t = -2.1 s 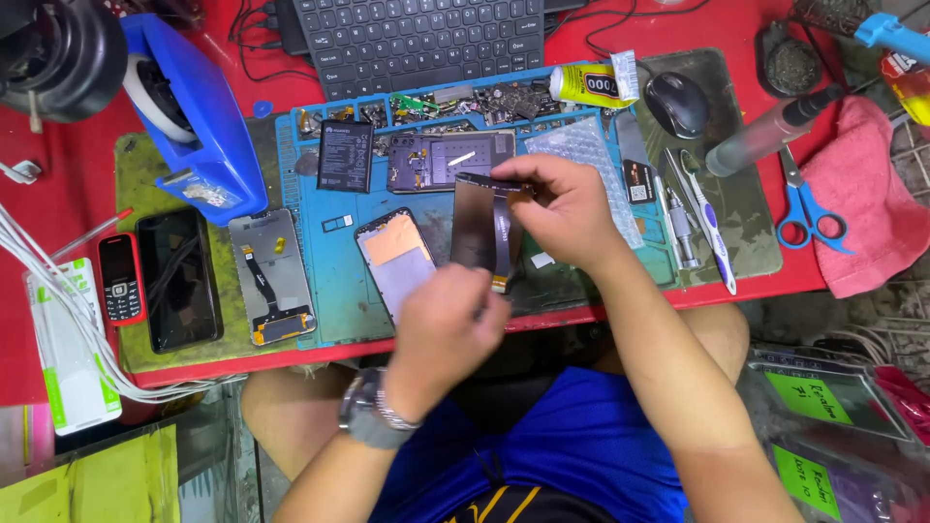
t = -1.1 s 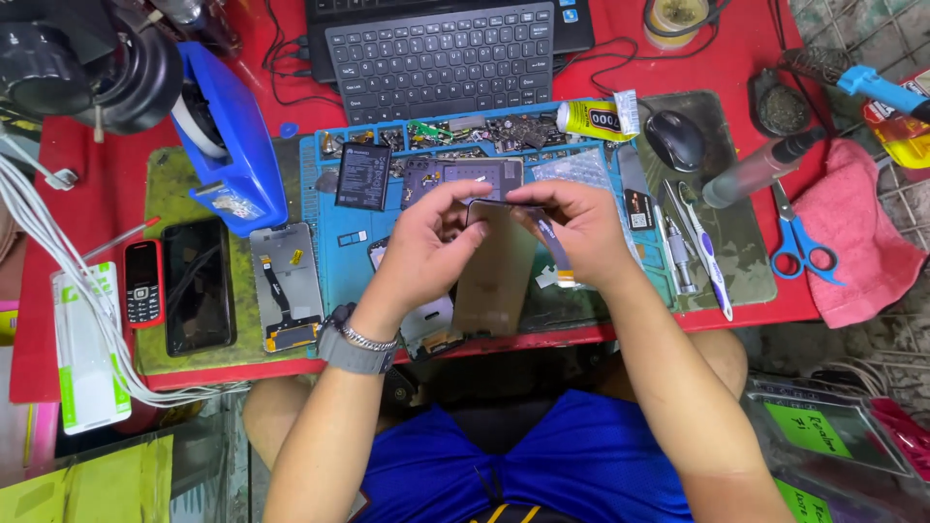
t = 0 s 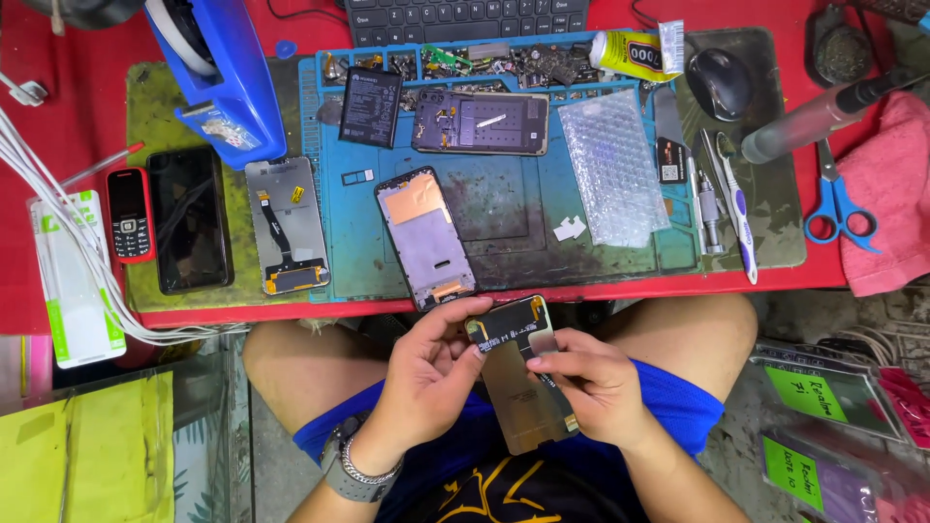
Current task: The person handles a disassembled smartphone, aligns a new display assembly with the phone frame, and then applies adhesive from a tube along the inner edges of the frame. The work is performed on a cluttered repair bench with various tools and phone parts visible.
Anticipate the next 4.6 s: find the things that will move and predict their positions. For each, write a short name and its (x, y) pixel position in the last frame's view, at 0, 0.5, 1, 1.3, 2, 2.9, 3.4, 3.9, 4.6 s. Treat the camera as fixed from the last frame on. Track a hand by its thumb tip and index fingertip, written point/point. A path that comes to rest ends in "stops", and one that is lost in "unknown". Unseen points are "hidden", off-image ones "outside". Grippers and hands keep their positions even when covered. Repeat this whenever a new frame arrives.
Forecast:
new display assembly with flex cable: (522, 375) (508, 393) stops
left hand: (483, 348)/(489, 304) (479, 327)/(494, 343) (477, 336)/(484, 345) (476, 338)/(476, 348) (479, 340)/(478, 348) stops
right hand: (538, 378)/(532, 367) (530, 399)/(521, 389) (528, 406)/(518, 395) stops

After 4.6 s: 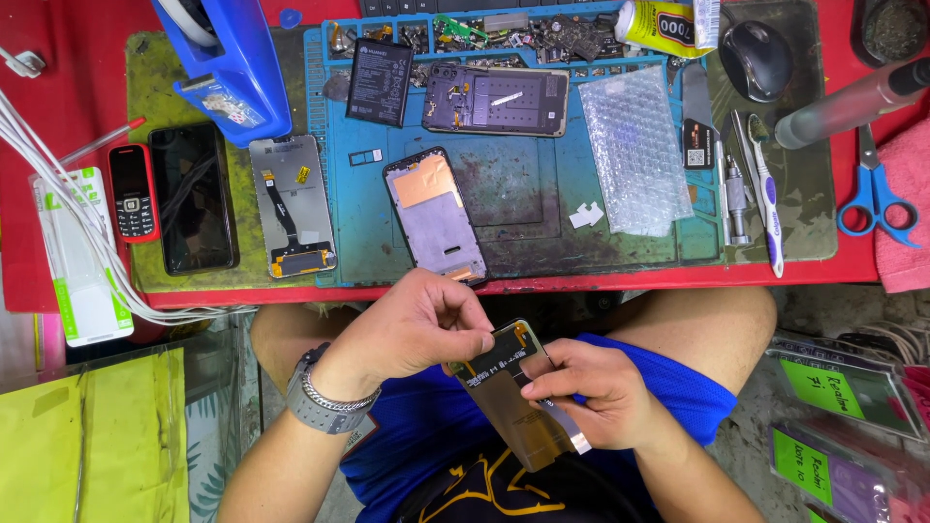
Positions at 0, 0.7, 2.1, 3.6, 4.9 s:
new display assembly with flex cable: (516, 395) (519, 409) (516, 424) (532, 314) (612, 261)
left hand: (492, 342)/(486, 350) (497, 353)/(490, 359) (497, 369)/(503, 367) (472, 320)/(467, 289) (484, 336)/(457, 374)
right hand: (540, 403)/(527, 392) (555, 371)/(529, 308) (515, 378)/(516, 371) (592, 341)/(576, 296) (639, 303)/(578, 247)

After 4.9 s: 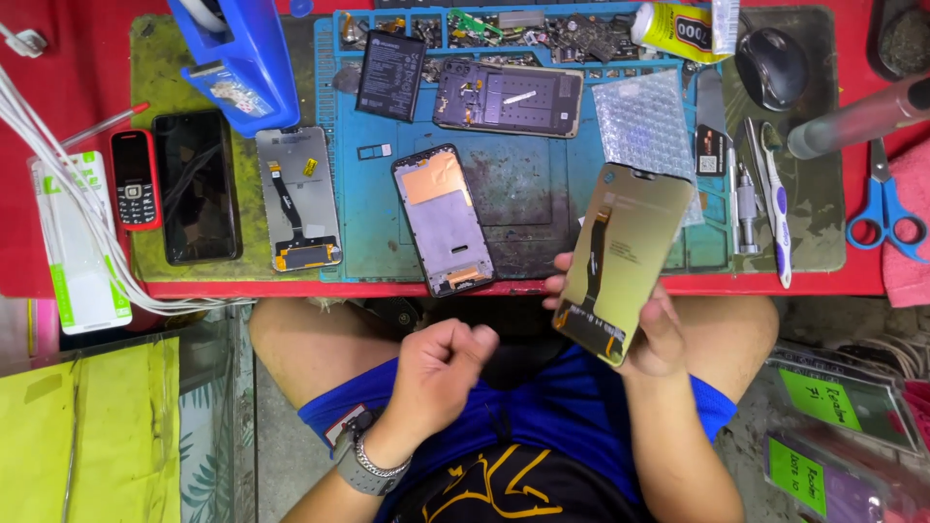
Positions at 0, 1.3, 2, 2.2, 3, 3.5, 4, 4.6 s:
new display assembly with flex cable: (622, 261) (652, 227) (538, 287) (538, 285) (554, 287) (550, 295) (556, 275) (540, 252)
phone frame with copper patch: (443, 219) (446, 252) (403, 228) (408, 231) (437, 271) (421, 272) (457, 277) (489, 265)
left hand: (489, 333)/(461, 371) (426, 264)/(424, 248) (400, 253)/(422, 191) (425, 272)/(428, 222) (483, 326)/(452, 246) (476, 330)/(439, 202) (502, 341)/(468, 198) (539, 321)/(514, 195)
right hand: (650, 304)/(587, 246) (702, 245)/(639, 210) (564, 361)/(562, 284) (563, 360)/(565, 277) (576, 366)/(589, 267) (582, 373)/(601, 262) (580, 361)/(597, 248) (563, 324)/(564, 229)

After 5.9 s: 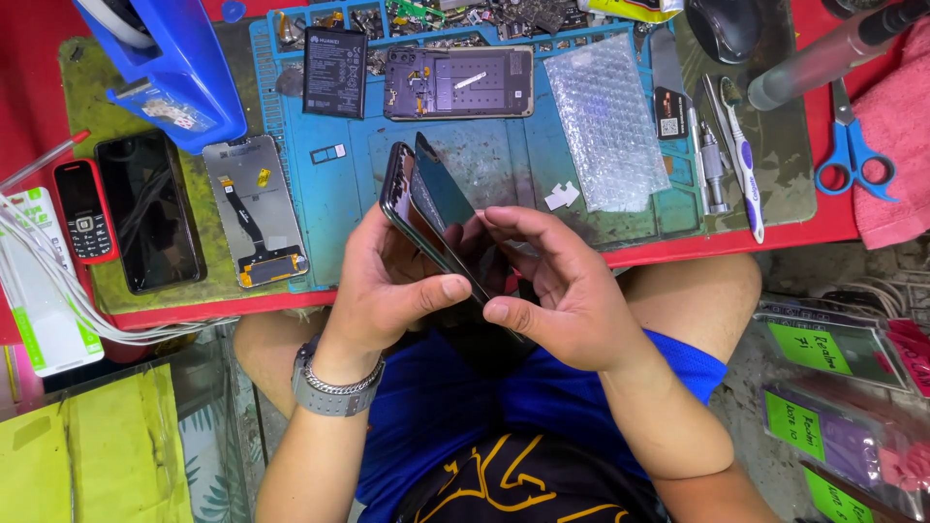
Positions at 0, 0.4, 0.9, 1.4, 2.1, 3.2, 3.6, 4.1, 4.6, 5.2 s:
new display assembly with flex cable: (461, 225) (449, 227) (438, 228) (396, 246) (392, 253) (417, 262) (424, 255) (415, 259) (423, 263) (432, 270)
phone frame with copper patch: (433, 237) (424, 238) (421, 235) (392, 251) (388, 256) (412, 265) (420, 260) (411, 262) (419, 267) (426, 275)
left hand: (462, 284)/(442, 211) (457, 280)/(442, 187) (460, 292)/(439, 183) (366, 249)/(413, 168) (340, 249)/(414, 169) (364, 243)/(443, 189) (381, 237)/(444, 187) (378, 250)/(442, 182) (395, 271)/(445, 176) (427, 311)/(462, 193)
right hand: (489, 307)/(492, 216) (477, 311)/(478, 227) (473, 326)/(466, 248) (467, 381)/(458, 273) (487, 334)/(473, 321) (489, 336)/(477, 333) (489, 331)/(482, 323) (473, 350)/(465, 340) (491, 358)/(480, 352) (481, 365)/(458, 341)

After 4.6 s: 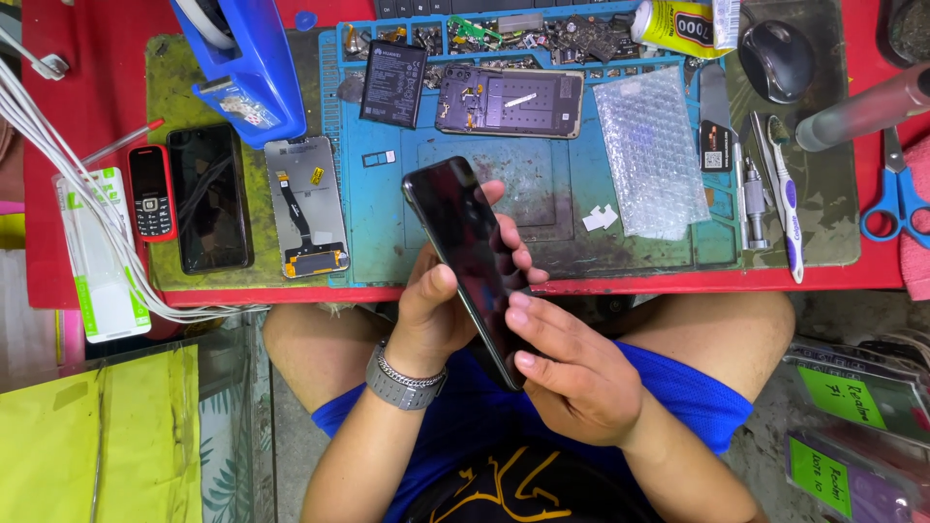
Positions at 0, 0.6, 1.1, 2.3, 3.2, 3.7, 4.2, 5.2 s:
new display assembly with flex cable: (471, 269) (478, 276) (480, 298) hidden (620, 207) (651, 162) (644, 153) (655, 138)
phone frame with copper patch: (466, 272) (472, 281) (476, 298) (541, 218) (437, 197) (461, 238) stops
left hand: (448, 273)/(498, 188) (476, 313)/(513, 206) (462, 373)/(536, 254) (589, 221)/(497, 141) (429, 136)/(458, 144) (476, 214)/(456, 218) (451, 234)/(426, 218) (445, 327)/(469, 300)
right hand: (525, 367)/(518, 359) (514, 373)/(497, 347) (498, 392)/(484, 383) (576, 229)/(521, 208) (607, 246)/(621, 190) (663, 215)/(662, 156) (644, 256)/(657, 155) (685, 192)/(707, 157)

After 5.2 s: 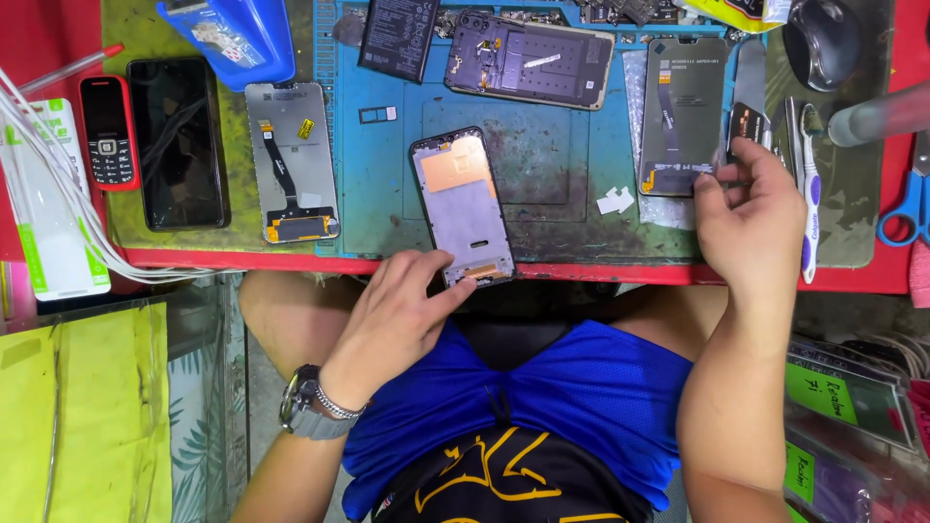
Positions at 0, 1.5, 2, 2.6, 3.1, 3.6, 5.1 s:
yellow adhesive tube: (738, 10) (738, 10) outside (469, 313) (541, 303) (515, 367) (630, 258)
left hand: (441, 307)/(470, 280) (471, 292)/(445, 255) (445, 283)/(433, 253) (469, 337)/(471, 275) (186, 187)/(87, 139) (463, 388)/(465, 369) (400, 178)/(395, 167)
right hand: (708, 178)/(735, 142) (812, 38)/(806, 30) outside (509, 306)/(531, 224) (562, 300)/(548, 304) (537, 353)/(520, 333) (620, 256)/(584, 243)

